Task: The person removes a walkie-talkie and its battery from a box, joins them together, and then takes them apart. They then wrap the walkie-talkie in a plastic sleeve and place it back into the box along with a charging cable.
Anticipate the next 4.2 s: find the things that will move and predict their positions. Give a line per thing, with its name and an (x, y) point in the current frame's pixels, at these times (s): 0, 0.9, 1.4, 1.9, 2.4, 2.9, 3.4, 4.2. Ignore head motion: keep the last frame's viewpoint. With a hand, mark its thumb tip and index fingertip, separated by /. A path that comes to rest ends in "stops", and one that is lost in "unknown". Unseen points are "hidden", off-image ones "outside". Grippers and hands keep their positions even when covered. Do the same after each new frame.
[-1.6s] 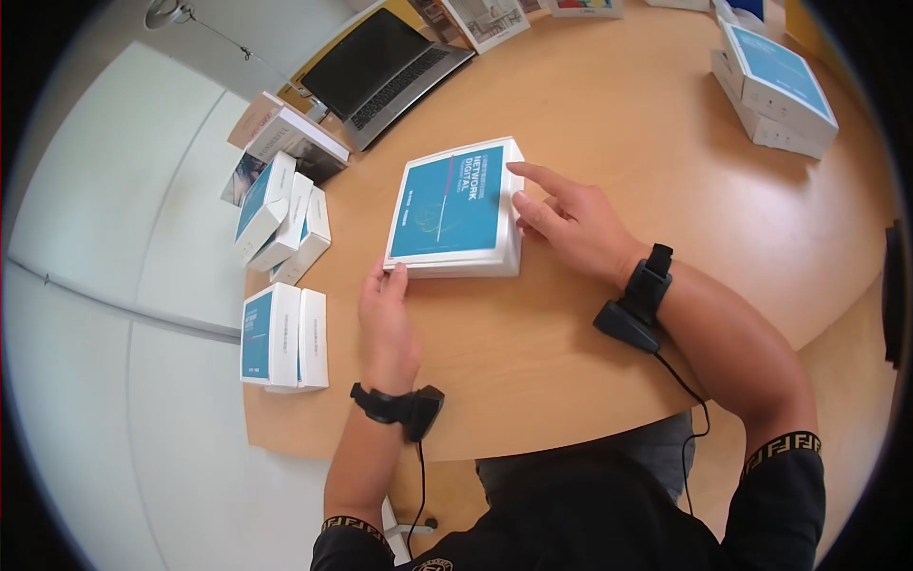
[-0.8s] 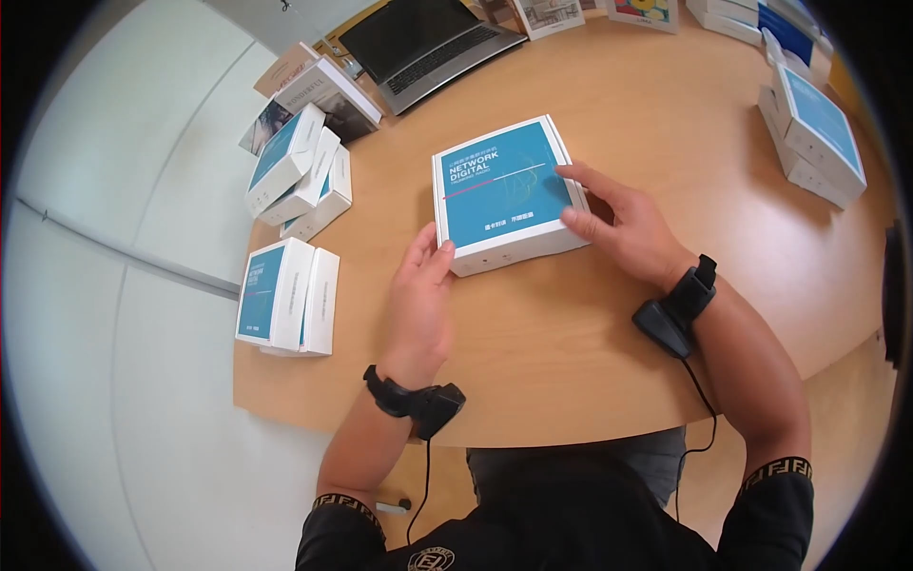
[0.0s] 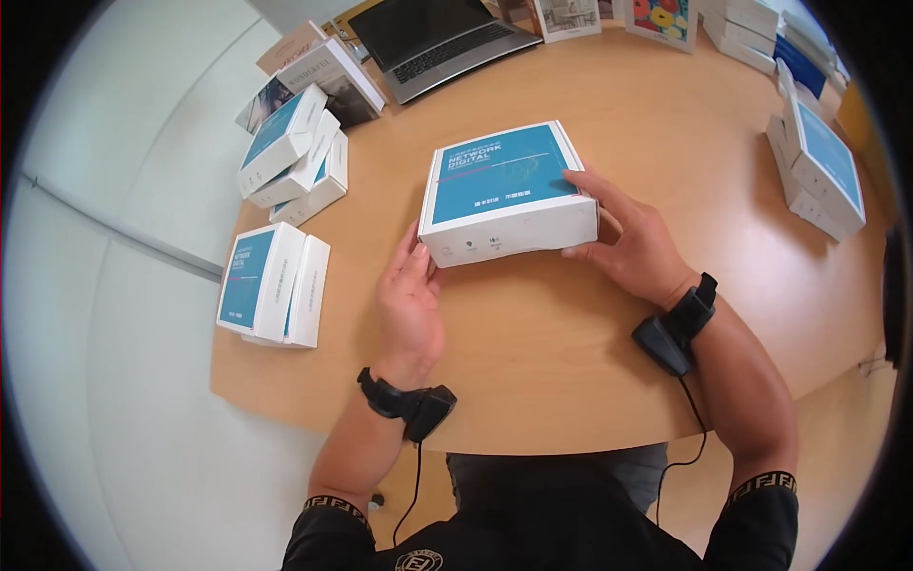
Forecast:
white cardboard box with teal lid: (506, 196) (490, 216) (505, 220) (526, 201) (542, 202) (540, 203) (534, 204) (523, 206)
black walkie-talkie: hidden hidden (577, 208) (577, 208) (577, 208) (577, 208) (569, 215) (552, 194)
translucent white plastic sleeve: hidden hidden (577, 208) (577, 208) (577, 208) (577, 208) (569, 215) (552, 194)
left hand: (413, 245)/(425, 216) (418, 247)/(438, 226) (467, 263)/(460, 244) (489, 276)/(475, 254) (497, 281)/(482, 250) (499, 281)/(477, 262) (499, 277)/(475, 263) (490, 268)/(473, 263)
right hand: (574, 252)/(567, 174) (575, 242)/(578, 224) (594, 93)/(581, 81) (583, 105)/(567, 52) (588, 128)/(589, 114) (584, 150)/(580, 145) (565, 214)/(574, 181) (558, 222)/(552, 165)

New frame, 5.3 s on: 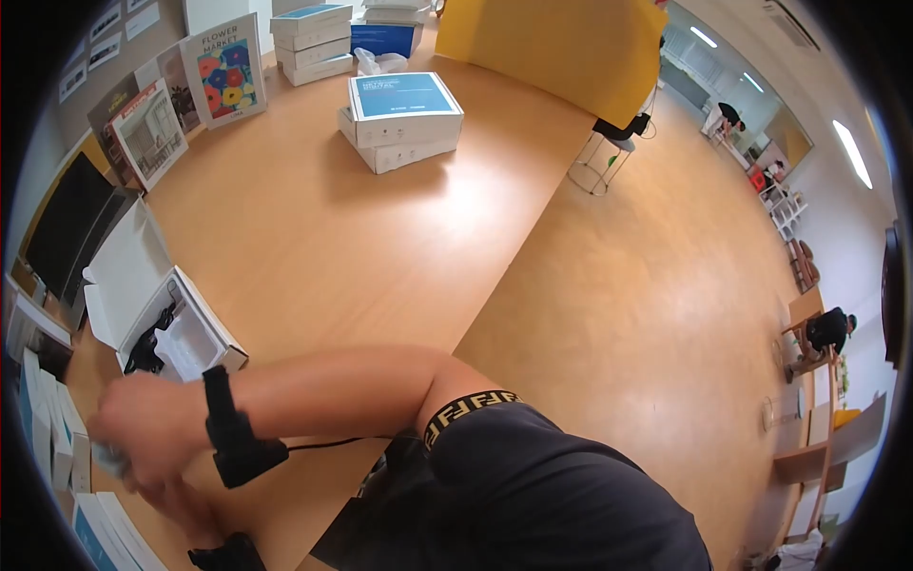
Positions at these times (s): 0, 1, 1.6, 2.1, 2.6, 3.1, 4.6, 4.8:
black walkie-talkie: (111, 454) (124, 435) (125, 424) (123, 423) (125, 424) (125, 420) (186, 432) (202, 424)
translucent white plastic sleeve: (111, 455) (104, 418) (106, 406) (104, 408) (106, 408) (107, 405) (173, 410) (192, 398)
black bundled charging cable: (148, 347) (148, 347) (149, 353) (154, 354) (155, 352) (134, 257) (259, 255) (259, 255)
left hand: (154, 458)/(134, 446) (129, 444)/(126, 435) (126, 444)/(134, 423) (126, 444)/(130, 422) (127, 445)/(130, 422) (128, 440)/(133, 419) (226, 455)/(188, 418) (235, 462)/(205, 417)
right hand: (146, 476)/(127, 444) (87, 334)/(79, 322) (157, 377)/(130, 357) (158, 387)/(142, 361) (157, 379)/(150, 359) (106, 252)/(114, 242) (149, 482)/(112, 392) (169, 460)/(146, 388)

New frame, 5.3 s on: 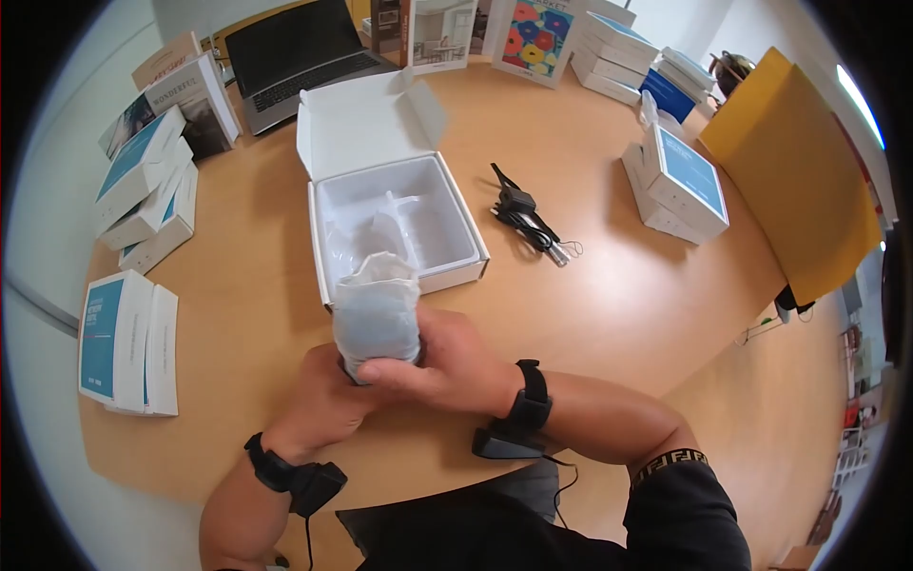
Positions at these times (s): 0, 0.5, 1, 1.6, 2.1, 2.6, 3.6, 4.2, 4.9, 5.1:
black walkie-talkie: (378, 328) (375, 317) (372, 318) (369, 315) (342, 313) (326, 307) (423, 306) (431, 312) (431, 280) (433, 269)
translucent white plastic sleeve: (378, 314) (348, 300) (340, 306) (351, 322) (345, 319) (354, 334) (385, 339) (338, 305) (339, 327) (329, 321)
left hand: (407, 384)/(403, 349) (397, 363)/(382, 338) (406, 356)/(395, 341) (343, 375)/(362, 287) (364, 338)/(380, 291) (373, 346)/(375, 327) (414, 380)/(387, 316) (317, 295)/(312, 271) (313, 327)/(317, 278) (307, 319)/(299, 273)
right hand: (366, 374)/(361, 318) (377, 369)/(380, 282) (370, 377)/(370, 294) (370, 381)/(356, 322) (359, 381)/(348, 350) (365, 376)/(370, 362) (456, 269)/(432, 237) (440, 262)/(416, 257) (430, 285)/(437, 206) (419, 289)/(454, 198)

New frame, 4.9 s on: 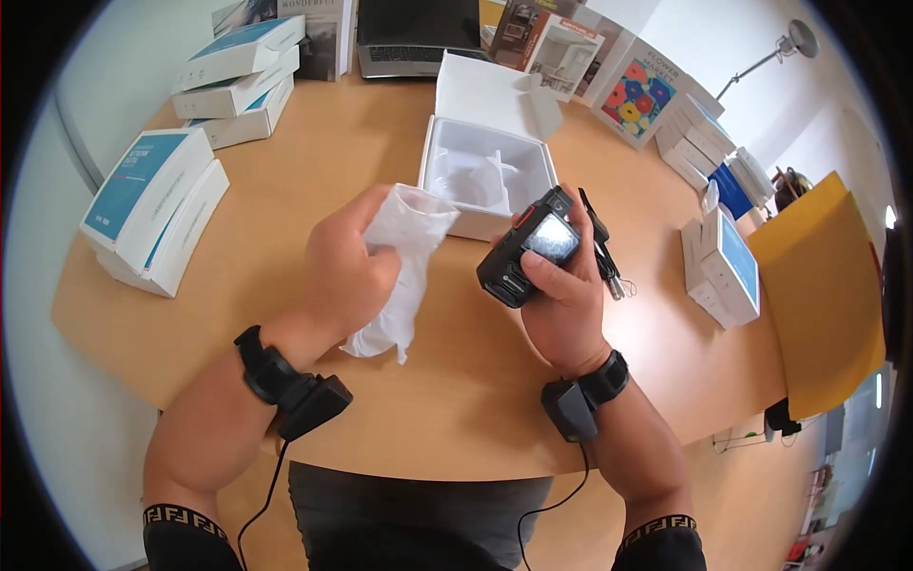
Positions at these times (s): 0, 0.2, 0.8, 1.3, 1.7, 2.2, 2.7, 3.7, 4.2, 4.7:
black walkie-talkie: (529, 250) (534, 241) (478, 260) (407, 249) (398, 251) (410, 258) (410, 255) (403, 252) (401, 254) (416, 243)
black battery pack with belt clip: hidden hidden (485, 263) (411, 239) (399, 242) (412, 250) (415, 254) (410, 254) (408, 258) (446, 293)
translucent white plastic sleeve: (399, 273) (389, 264) (413, 366) stops
left hand: (392, 251)/(418, 205) (384, 242)/(394, 197) (487, 299)/(479, 242) (378, 197)/(441, 213) (358, 194)/(424, 224) (370, 204)/(441, 231) (357, 196)/(434, 228) (349, 192)/(427, 234) (370, 197)/(426, 239) (446, 244)/(449, 232)
right hand: (538, 248)/(551, 190) (523, 250)/(568, 190) (464, 286)/(500, 204) (450, 316)/(483, 224) (428, 318)/(422, 270) (431, 313)/(409, 288) (433, 309)/(412, 284) (424, 307)/(412, 281) (415, 325)/(408, 284) (410, 332)/(442, 252)

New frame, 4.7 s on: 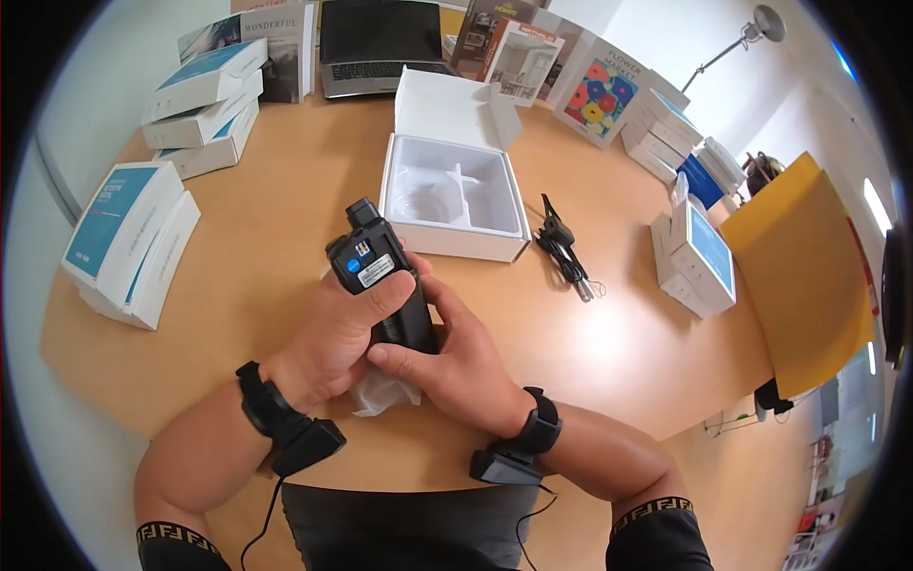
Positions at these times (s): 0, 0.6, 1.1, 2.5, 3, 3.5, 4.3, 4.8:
black walkie-talkie: (375, 267) (364, 266) (368, 267) (387, 270) (389, 274) (380, 274) (389, 283) (397, 288)
black battery pack with belt clip: (409, 311) (468, 276) (464, 278) (402, 290) (398, 289) (388, 286) (395, 294) (402, 299)
left hand: (402, 266)/(406, 253) (317, 220)/(376, 238) (313, 220)/(391, 234) (333, 230)/(407, 233) (344, 228)/(419, 238) (404, 276)/(412, 246) (409, 303)/(419, 243) (412, 301)/(411, 241)
right hand: (377, 352)/(404, 271) (497, 258)/(457, 247) (495, 256)/(452, 248) (403, 354)/(415, 249) (392, 357)/(410, 255) (390, 350)/(405, 257) (412, 324)/(428, 244) (410, 328)/(428, 248)

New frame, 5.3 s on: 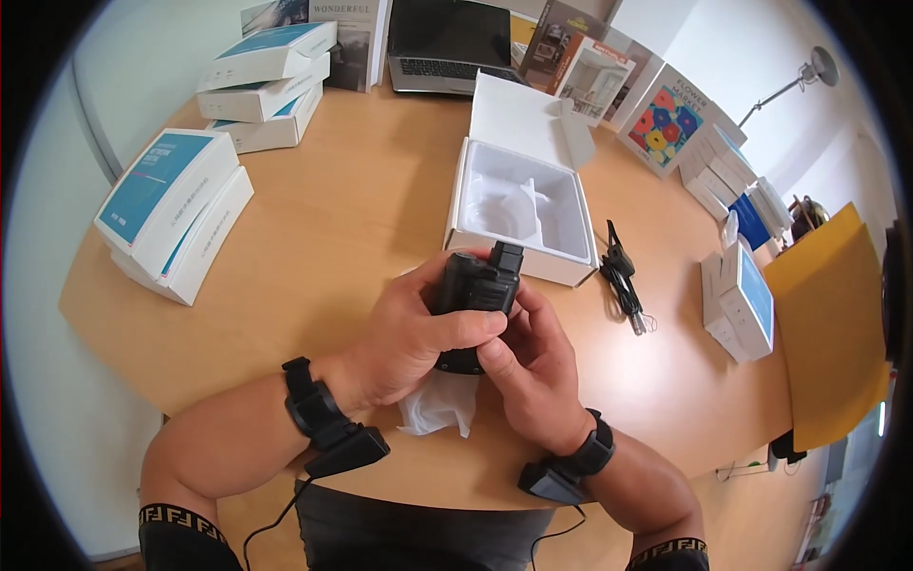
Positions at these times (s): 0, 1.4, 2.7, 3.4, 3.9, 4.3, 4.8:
black walkie-talkie: (475, 308) (523, 306) (573, 268) (540, 288) (549, 281) (543, 284) (541, 284)
black battery pack with belt clip: (478, 318) (528, 310) (569, 261) (541, 283) (551, 279) (545, 281) (543, 284)
translucent white plastic sleeve: (439, 395) (439, 395) (466, 390) (449, 369) (459, 349) (458, 368) (458, 368)
left hand: (500, 320)/(498, 263) (461, 265)/(450, 230) (481, 332)/(487, 322) (461, 305)/(477, 291) (472, 305)/(480, 257) (502, 326)/(500, 287) (495, 311)/(500, 288)
right hand: (479, 346)/(502, 270) (520, 337)/(538, 258) (576, 288)/(605, 235) (555, 283)/(558, 257) (556, 287)/(570, 246) (541, 297)/(565, 250) (540, 300)/(564, 242)

